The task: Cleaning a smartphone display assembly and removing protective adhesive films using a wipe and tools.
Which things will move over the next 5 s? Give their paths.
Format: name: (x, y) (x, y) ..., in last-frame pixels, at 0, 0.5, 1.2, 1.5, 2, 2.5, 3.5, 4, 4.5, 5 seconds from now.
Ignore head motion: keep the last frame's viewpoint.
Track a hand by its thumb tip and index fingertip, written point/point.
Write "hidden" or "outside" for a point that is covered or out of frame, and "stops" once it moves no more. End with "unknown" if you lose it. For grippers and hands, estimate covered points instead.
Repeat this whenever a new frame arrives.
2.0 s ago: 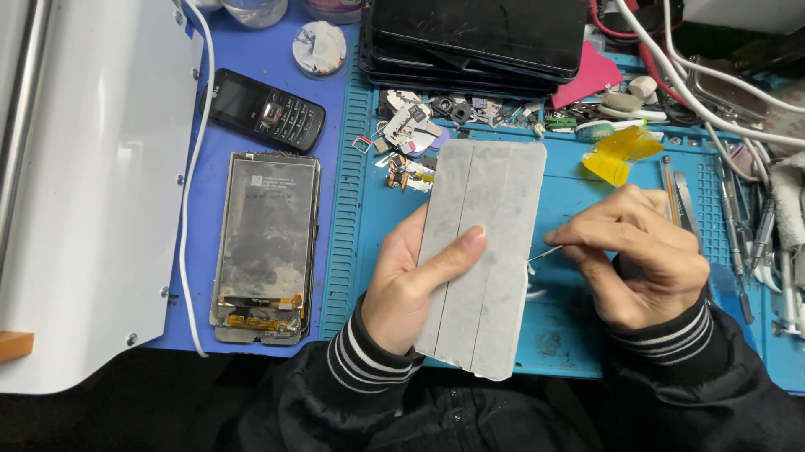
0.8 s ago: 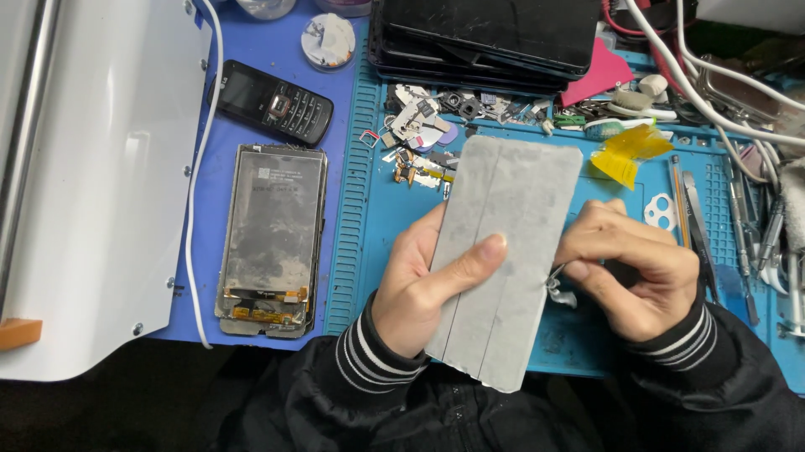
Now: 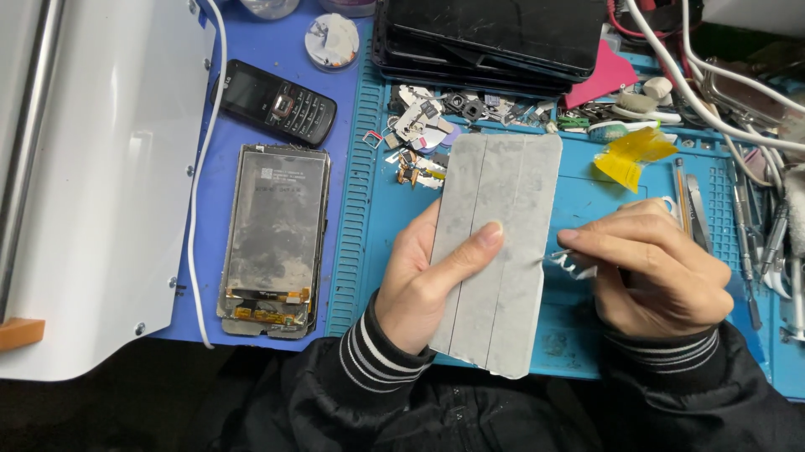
thin metal blade: (561, 254) (557, 267) (557, 265) (559, 269) (564, 259) (559, 273) (622, 234) (557, 277) stops
thin curly white tape strip: (574, 266) (572, 283) (550, 283) (552, 289) (546, 280) (550, 301) (577, 298) (578, 310) (574, 307) (565, 308)
right hand: (588, 254)/(573, 234) (569, 267)/(558, 252) (578, 260)/(563, 245) (576, 274)/(559, 255) (581, 255)/(568, 242) (571, 278)/(557, 264) (642, 235)/(642, 219) (587, 275)/(566, 264) stops

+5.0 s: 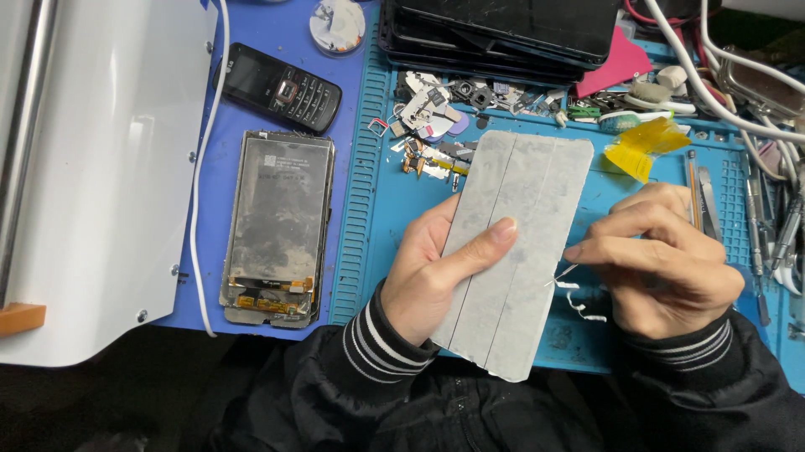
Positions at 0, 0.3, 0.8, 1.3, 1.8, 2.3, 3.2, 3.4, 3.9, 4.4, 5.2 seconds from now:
phone panel covered in white tape: (511, 254) (494, 236) (502, 241) (476, 219) (501, 237) (477, 218) (478, 220) (484, 221) (460, 198) (484, 198) (485, 188)
thin metal blade: (566, 271) (551, 246) (555, 269) (529, 285) (549, 281) (531, 284) (541, 276) (537, 282) (574, 292) (549, 249) (535, 245)
thin curly white tape strip: (575, 303) (569, 293) (570, 289) (561, 255) (578, 290) (521, 287) (529, 285) (531, 288) (527, 278) (543, 259) (525, 257)
left hand: (505, 234)/(519, 207) (483, 213)/(503, 195) (495, 222)/(511, 195) (467, 200)/(486, 176) (497, 218)/(508, 194) (467, 200)/(488, 178) (478, 204)/(486, 171) (484, 210)/(491, 186) (457, 186)/(470, 157) (493, 223)/(489, 173) (482, 201)/(491, 177)
right hand: (601, 265)/(578, 256) (593, 257)/(566, 239) (580, 259)/(570, 252) (556, 295)/(520, 281) (591, 287)/(569, 260) (573, 291)/(538, 274) (584, 272)/(553, 259) (570, 292)/(543, 270) (601, 280)/(575, 271) (586, 239)/(566, 232) (577, 239)/(552, 229)

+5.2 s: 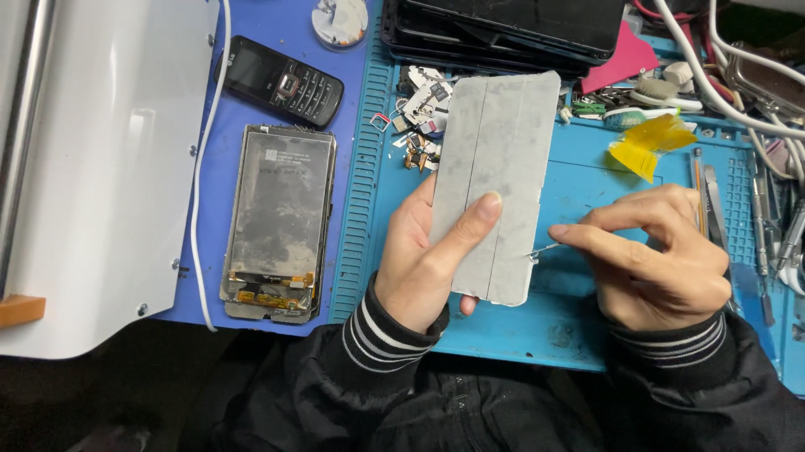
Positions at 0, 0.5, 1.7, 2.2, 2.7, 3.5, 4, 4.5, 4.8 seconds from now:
phone panel covered in white tape: (493, 190) (492, 202) (487, 177) (502, 178) (486, 170) (476, 163) (492, 174) (450, 153) (480, 169)
thin metal blade: (543, 249) (536, 264) (551, 229) (545, 247) (566, 223) (525, 255) (549, 239) (519, 270) (549, 253)
thin curly white tape strip: (533, 260) (532, 298) (529, 242) (533, 254) (518, 269) (495, 292) (509, 295) (523, 297) (556, 274)
left hand: (491, 202)/(499, 179) (494, 208)/(503, 184) (490, 190)/(498, 163) (494, 192)/(504, 160) (478, 183)/(493, 154) (468, 180)/(483, 161) (484, 191)/(492, 164) (450, 171)/(463, 152) (477, 182)/(487, 150)
right hand: (586, 243)/(561, 232) (574, 278)/(544, 256) (595, 228)/(585, 219) (606, 255)/(564, 231) (604, 227)/(589, 208) (576, 267)/(535, 247) (586, 230)/(569, 220) (582, 268)/(542, 249) (590, 237)/(575, 227)

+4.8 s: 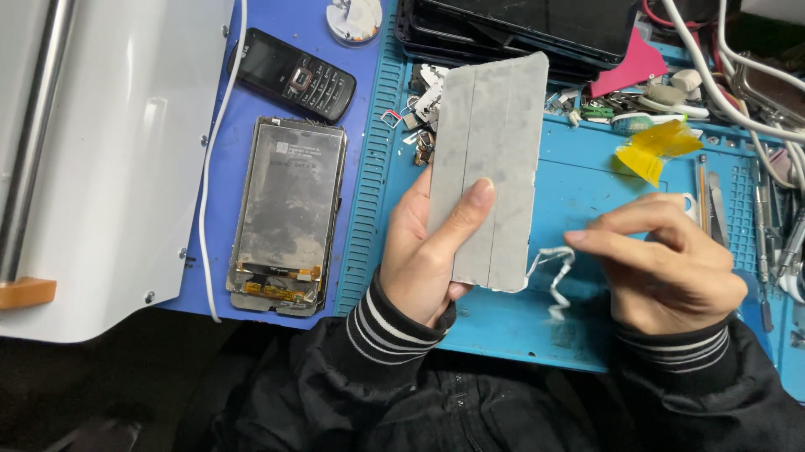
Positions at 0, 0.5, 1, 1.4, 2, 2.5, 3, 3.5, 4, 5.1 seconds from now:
phone panel covered in white tape: (487, 173) (494, 177) (472, 161) (478, 162) (446, 147) (489, 148) (510, 171) (511, 229) (525, 271) (546, 277)
thin metal blade: (551, 259) (537, 275) (532, 294) (544, 262) (546, 268) (553, 273) (560, 279) (609, 285) (663, 291) hidden
thin curly white tape strip: (557, 279) (543, 303) (492, 313) (479, 297) (510, 228) (553, 212) (595, 196) (636, 181) (591, 225) (553, 277)
left hand: (484, 186)/(493, 155) (489, 193)/(499, 168) (470, 175)/(483, 153) (477, 180)/(486, 154) (447, 172)/(448, 133) (497, 192)/(466, 105) (516, 212)/(502, 138) (505, 260)/(490, 185) (491, 271)/(471, 215) (541, 261)/(575, 234)
right hand: (591, 243)/(577, 233) (588, 277)/(554, 258) (580, 286)/(549, 270) (584, 250)/(566, 239) (593, 262)/(567, 243) (564, 285)/(601, 200) (550, 275)/(549, 275) (659, 209)/(669, 201) (604, 246)/(605, 243) (687, 216)/(795, 115)

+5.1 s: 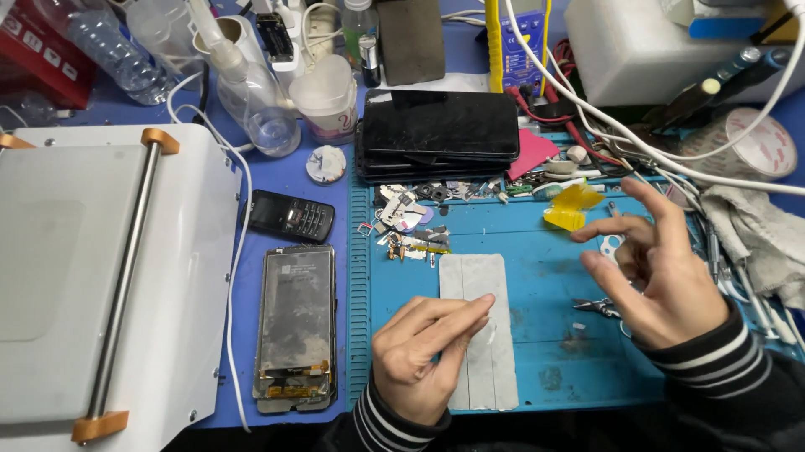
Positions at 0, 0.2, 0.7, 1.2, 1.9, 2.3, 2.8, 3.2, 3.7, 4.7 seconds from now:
thin curly white tape strip: (491, 335) (495, 336) (498, 352) (485, 333) (494, 346) (500, 355) hidden hidden hidden hidden
left hand: (483, 325)/(491, 298) (484, 329)/(481, 296) (495, 333)/(473, 342) (458, 341)/(480, 312) (479, 340)/(487, 328) (492, 351)/(486, 338) (486, 347)/(480, 330) (467, 350)/(437, 386) (461, 313)/(443, 347) (497, 344)/(462, 348)
right hand: (592, 265)/(622, 183) (662, 258)/(684, 213) (586, 257)/(592, 226) (552, 261)/(551, 243) (549, 263)/(543, 245) stops

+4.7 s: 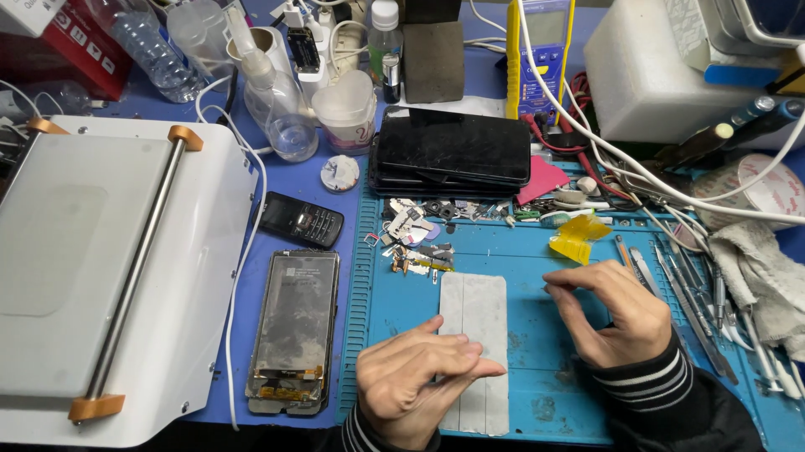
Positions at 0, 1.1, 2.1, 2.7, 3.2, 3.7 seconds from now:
left hand: (503, 368)/(468, 368) (509, 379)/(453, 390) (499, 365)/(488, 332) (479, 344)/(479, 336) (483, 345)/(482, 340) (485, 347)/(482, 316)
right hand: (556, 295)/(553, 277) (555, 297)/(550, 279) (492, 345)/(481, 320) (503, 339)/(497, 333) (502, 335)/(503, 274) (523, 311)/(514, 305)

